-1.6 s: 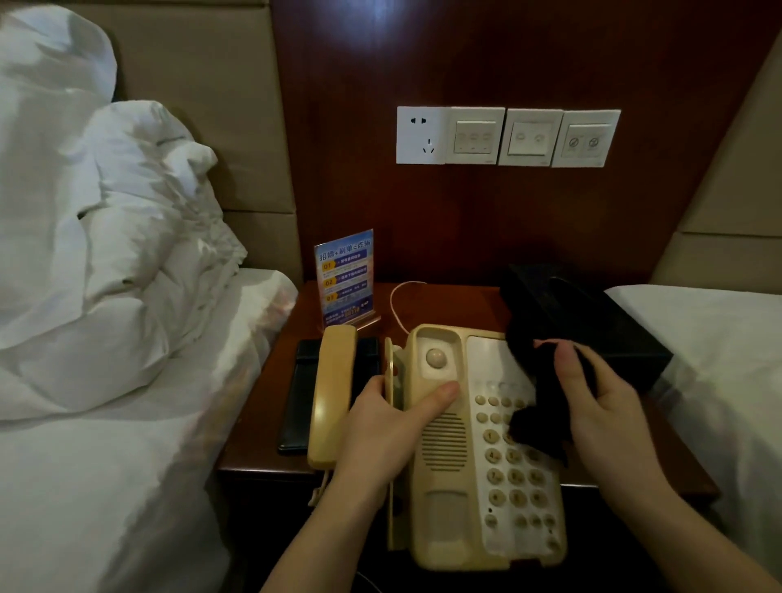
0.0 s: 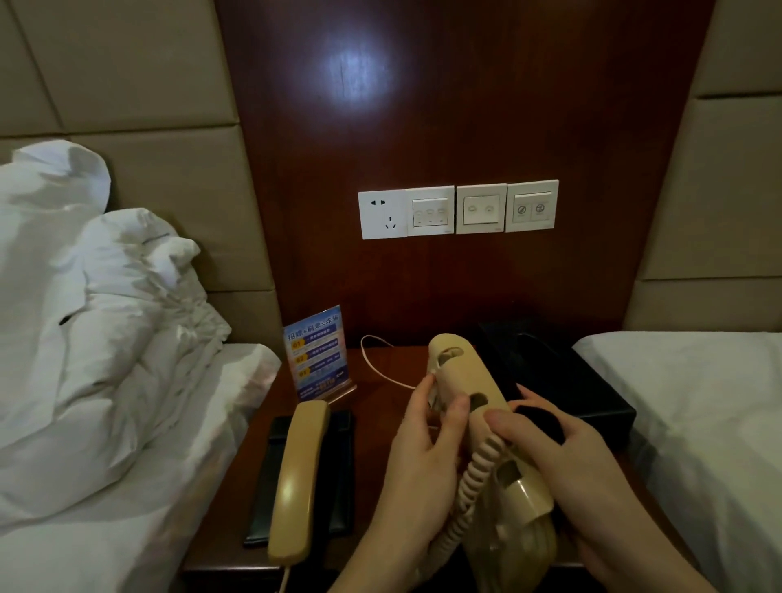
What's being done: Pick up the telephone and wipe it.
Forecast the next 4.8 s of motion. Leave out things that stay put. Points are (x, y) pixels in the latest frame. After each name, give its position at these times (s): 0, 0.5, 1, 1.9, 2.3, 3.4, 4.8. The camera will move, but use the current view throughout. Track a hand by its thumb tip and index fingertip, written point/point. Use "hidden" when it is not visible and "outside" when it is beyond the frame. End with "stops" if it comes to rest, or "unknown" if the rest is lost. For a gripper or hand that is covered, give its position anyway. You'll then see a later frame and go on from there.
beige telephone base: (491, 459) (488, 461) (427, 467) (392, 497) (389, 521) (359, 510) (341, 497)
black cloth: (540, 425) (554, 441) (506, 438) (478, 420) (459, 433) (427, 432) (427, 460)
left hand: (464, 392)/(443, 368) (441, 424)/(451, 447) (381, 435)/(404, 428) (346, 461)/(367, 453) (338, 449)/(359, 444) (303, 436)/(341, 443) (272, 430)/(313, 430)
right hand: (481, 415)/(477, 408) (489, 425)/(489, 423) (317, 334)/(319, 366) (427, 462)/(439, 388) (437, 430)/(453, 366) (422, 419)/(423, 378) (394, 468)/(408, 422)

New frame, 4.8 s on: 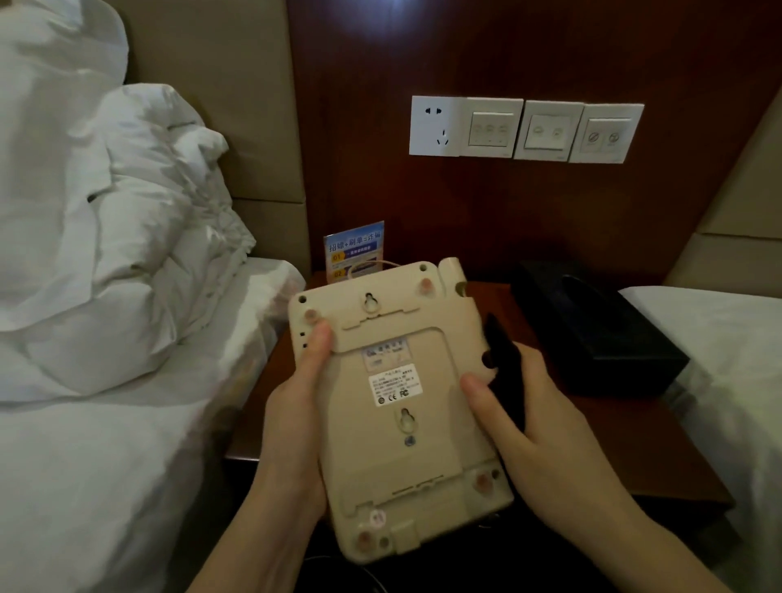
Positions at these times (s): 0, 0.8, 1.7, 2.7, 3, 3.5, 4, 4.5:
beige telephone base: (401, 403) (430, 414) (398, 399) (402, 403) (406, 407) (400, 407) (397, 410) (443, 437)
black cloth: (505, 373) (518, 355) (513, 396) (512, 395) (506, 396) (507, 394) (510, 406) (534, 377)
left hand: (337, 328)/(367, 338) (372, 339)/(395, 344) (333, 327)/(369, 329) (338, 329)/(367, 332) (342, 333)/(374, 335) (337, 334)/(370, 337) (338, 330)/(369, 335) (391, 351)/(407, 366)
right hand: (473, 376)/(479, 336) (506, 339)/(513, 293) (490, 427)/(497, 327) (475, 378)/(490, 337) (481, 341)/(471, 352) (485, 347)/(473, 357) (489, 361)/(470, 371) (538, 290)/(525, 342)

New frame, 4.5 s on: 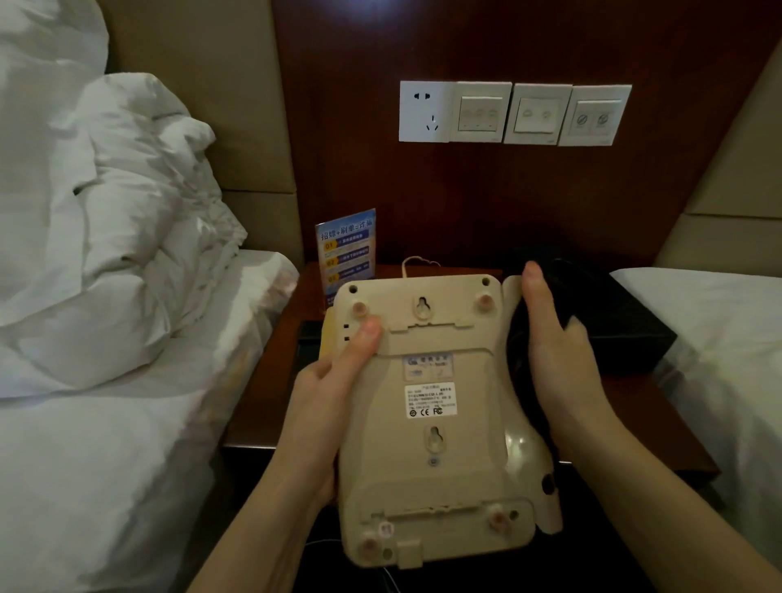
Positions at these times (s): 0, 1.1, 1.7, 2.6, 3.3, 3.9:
beige telephone base: (437, 416) (441, 411) (425, 407) (457, 409) (449, 390) (439, 393)
black cloth: (525, 355) (542, 312) (459, 378) (468, 403) (454, 452) (513, 418)
left hand: (384, 333)/(402, 349) (399, 340)/(401, 347) (392, 330)/(400, 340) (429, 339)/(426, 344) (408, 332)/(409, 346) (397, 336)/(401, 351)
right hand: (527, 270)/(516, 321) (548, 264)/(551, 264) (446, 378)/(455, 328) (446, 410)/(442, 364) (428, 478)/(424, 430) (487, 417)/(496, 389)

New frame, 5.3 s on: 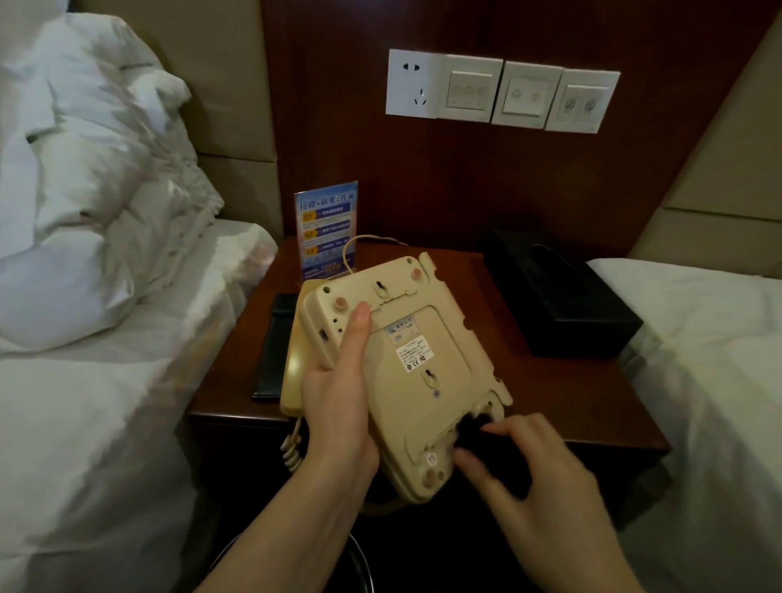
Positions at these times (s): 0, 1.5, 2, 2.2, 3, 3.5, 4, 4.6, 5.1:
beige telephone base: (415, 367) (417, 374) (419, 371) (417, 371) (440, 382) (443, 393) (457, 405) (457, 429) (468, 441)
black cloth: (491, 450) (524, 408) (530, 384) (498, 372) (511, 353) (501, 366) (512, 372) (565, 361) (530, 354)
left hand: (375, 307)/(378, 324) (375, 310)/(374, 322) (379, 307)/(378, 320) (376, 308)/(375, 320) (392, 306)/(412, 310) (400, 314)/(409, 319) (420, 324)/(424, 325) (423, 338)/(426, 334) (446, 352)/(443, 353)
right hand: (458, 462)/(473, 439) (504, 417)/(492, 388) (515, 375)/(511, 337) (487, 388)/(488, 337) (526, 314)/(525, 273) (506, 308)/(498, 310) (507, 308)/(532, 288) (567, 263)/(540, 290) (530, 271)/(530, 290)

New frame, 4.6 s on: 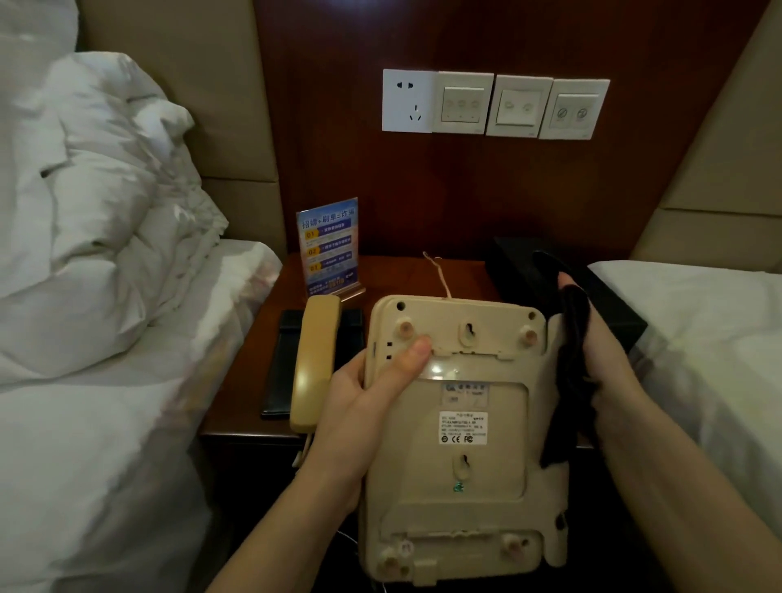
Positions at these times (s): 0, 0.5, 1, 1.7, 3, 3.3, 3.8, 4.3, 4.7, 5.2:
beige telephone base: (464, 440) (476, 452) (463, 453) (442, 435) (439, 450) (448, 445) (451, 447) (440, 426) (436, 397) (430, 394)
black cloth: (569, 367) (534, 362) (530, 349) (484, 350) (448, 373) (454, 364) (461, 370) (424, 419) (430, 447) (417, 472)
left hand: (427, 352)/(430, 347) (451, 364)/(447, 365) (436, 358)/(434, 360) (421, 338)/(422, 348) (409, 335)/(430, 371) (419, 334)/(436, 366) (418, 329)/(436, 363) (396, 325)/(413, 349) (382, 306)/(397, 324) (373, 309)/(391, 334)
right hand: (566, 270)/(542, 297) (530, 280)/(531, 299) (536, 277)/(528, 280) (453, 369)/(482, 300) (422, 388)/(429, 335) (428, 375)/(444, 319) (435, 376)/(439, 331) (390, 437)/(397, 393) (392, 479)/(397, 420) (379, 500)/(383, 453)

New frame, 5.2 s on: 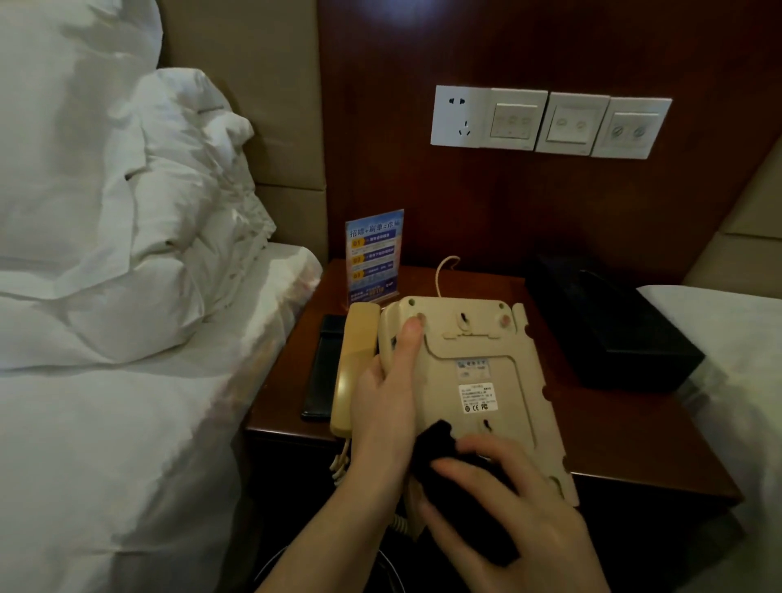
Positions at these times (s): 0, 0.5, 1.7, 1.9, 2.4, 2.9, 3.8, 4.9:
beige telephone base: (474, 411) (472, 409) (503, 386) (529, 374) (575, 360) (574, 403) (495, 389) (491, 384)
black cloth: (462, 489) (500, 456) (566, 360) (601, 347) (656, 332) (661, 409) (572, 413) (581, 411)
beige telephone handset: (354, 364) (354, 364) (354, 364) (354, 364) (354, 364) (354, 364) (354, 364) (391, 353)
left hand: (421, 321)/(436, 347) (412, 313)/(431, 337) (491, 281)/(478, 305) (495, 268)/(498, 292) (549, 269)/(553, 289) (568, 329)/(596, 338) (450, 332)/(427, 319) (411, 317)/(382, 294)
right hand: (423, 513)/(427, 466) (476, 456)/(477, 423) (522, 351)/(526, 297) (560, 322)/(554, 272) (612, 295)/(599, 286) (615, 350)/(601, 368) (552, 350)/(541, 361) (548, 373)/(554, 369)

